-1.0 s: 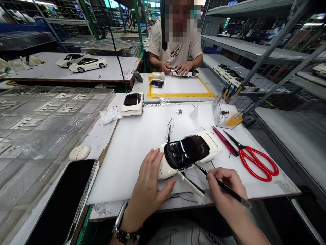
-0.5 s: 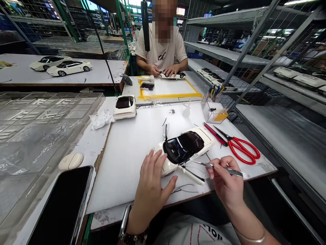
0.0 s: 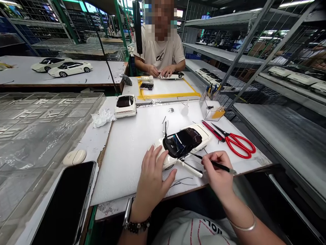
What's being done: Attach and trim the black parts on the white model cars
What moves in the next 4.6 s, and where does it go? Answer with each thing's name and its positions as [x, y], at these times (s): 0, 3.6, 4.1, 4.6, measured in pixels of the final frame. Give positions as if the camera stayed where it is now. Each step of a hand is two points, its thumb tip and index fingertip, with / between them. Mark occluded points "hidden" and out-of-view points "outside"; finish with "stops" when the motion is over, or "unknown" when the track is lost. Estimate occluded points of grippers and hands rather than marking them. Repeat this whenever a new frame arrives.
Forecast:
black metal tweezers: [213, 163] hidden hidden [181, 98]

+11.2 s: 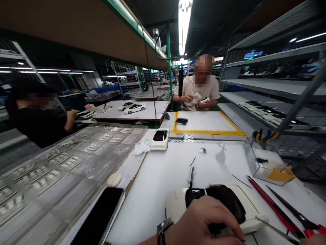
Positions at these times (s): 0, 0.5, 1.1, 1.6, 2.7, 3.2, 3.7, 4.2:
thin black trim strip: hidden [248, 233] [252, 238] [254, 242] [254, 242] [252, 239] [250, 236] [248, 236]
left hand: outside [251, 241]/outside [247, 240]/[250, 242] [249, 243]/outside [250, 244]/outside [247, 241]/[249, 243] [244, 237]/[245, 237] [245, 240]/[247, 239]

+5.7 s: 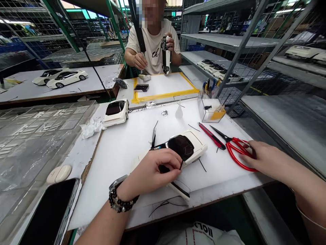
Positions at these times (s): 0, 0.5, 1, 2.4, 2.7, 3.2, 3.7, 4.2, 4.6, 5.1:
red-handled scissors: [235, 146] [237, 167] [241, 204] [244, 148] [246, 153] stops
small translucent glue bottle: [179, 113] [179, 113] [179, 113] [179, 113] [179, 113] [181, 107] [235, 160] [207, 166] [203, 165] [206, 167]
thin black trim strip: [181, 166] [182, 169] [182, 173] [181, 169] [181, 171] [183, 172] [179, 171] hidden hidden hidden
left hand: [179, 170]/[180, 175] [177, 176]/[179, 180] [177, 177]/[180, 182] [176, 201]/[173, 201] [180, 207]/[172, 201] [184, 191]/[173, 198] [176, 159]/[180, 179] [167, 152]/[172, 181] stops

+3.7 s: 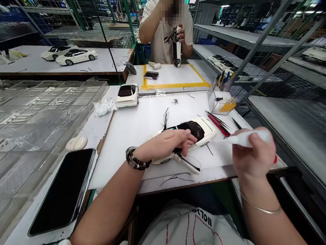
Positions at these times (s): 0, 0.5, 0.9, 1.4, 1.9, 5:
small translucent glue bottle: [246, 140] [219, 144] [215, 142] [218, 145] [216, 95] [188, 102]
left hand: [196, 130]/[195, 152] [190, 123]/[187, 152] [189, 124]/[187, 152] [188, 122]/[186, 152] [201, 140]/[187, 159] unknown
right hand: [250, 133]/[252, 140] [209, 139]/[218, 147] [205, 140]/[214, 147] [208, 140]/[218, 147] [211, 104]/[224, 102] [229, 120]/[223, 123]

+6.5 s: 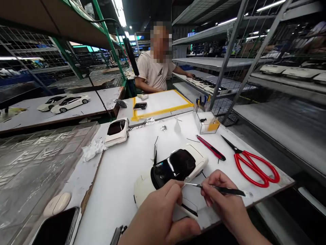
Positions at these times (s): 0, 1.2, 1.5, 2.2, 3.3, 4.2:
black metal tweezers: [222, 189] [217, 199] [216, 200] [216, 202] stops
left hand: [203, 230]/[182, 211] [183, 197]/[183, 202] [191, 203]/[188, 201] [205, 209]/[183, 195] [213, 217]/[183, 194] [212, 212]/[186, 202]
right hand: [203, 182]/[211, 186] [198, 187]/[206, 190] [197, 189]/[205, 191] stops

